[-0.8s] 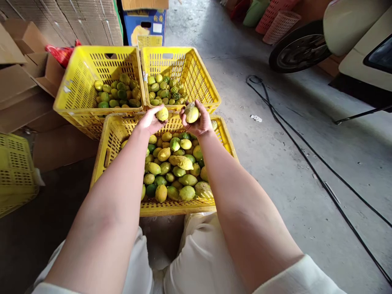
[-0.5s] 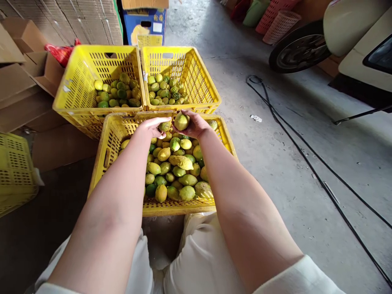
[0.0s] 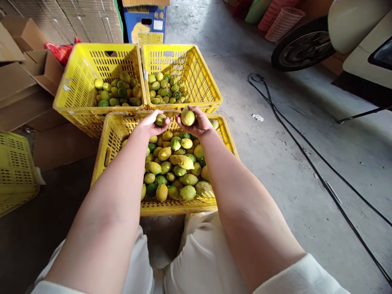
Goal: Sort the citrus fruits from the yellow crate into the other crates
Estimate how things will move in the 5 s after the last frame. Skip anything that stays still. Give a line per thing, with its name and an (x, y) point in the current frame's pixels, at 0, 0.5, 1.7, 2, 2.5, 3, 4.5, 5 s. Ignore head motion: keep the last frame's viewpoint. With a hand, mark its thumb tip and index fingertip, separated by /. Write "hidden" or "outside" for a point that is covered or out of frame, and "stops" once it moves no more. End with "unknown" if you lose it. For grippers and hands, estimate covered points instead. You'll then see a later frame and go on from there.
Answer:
small yellow-green lemon: (160, 120) (165, 113) (164, 114) (164, 111) (161, 110) (160, 115) (161, 112) (156, 129)
large green-yellow lemon: (187, 118) (192, 110) (188, 112) (190, 109) (188, 109) (186, 112) stops
left hand: (164, 112)/(166, 111) (164, 105)/(168, 104) (165, 105)/(167, 106) (164, 102)/(166, 103) (158, 105)/(159, 101) (156, 106)/(161, 106) (158, 106)/(159, 102) (156, 121)/(152, 121)
right hand: (186, 104)/(185, 107) (199, 103)/(192, 100) (198, 101)/(191, 103) (194, 100)/(189, 103) (198, 103)/(194, 98) (193, 100)/(186, 104) (195, 107)/(193, 101) (197, 100)/(190, 102)

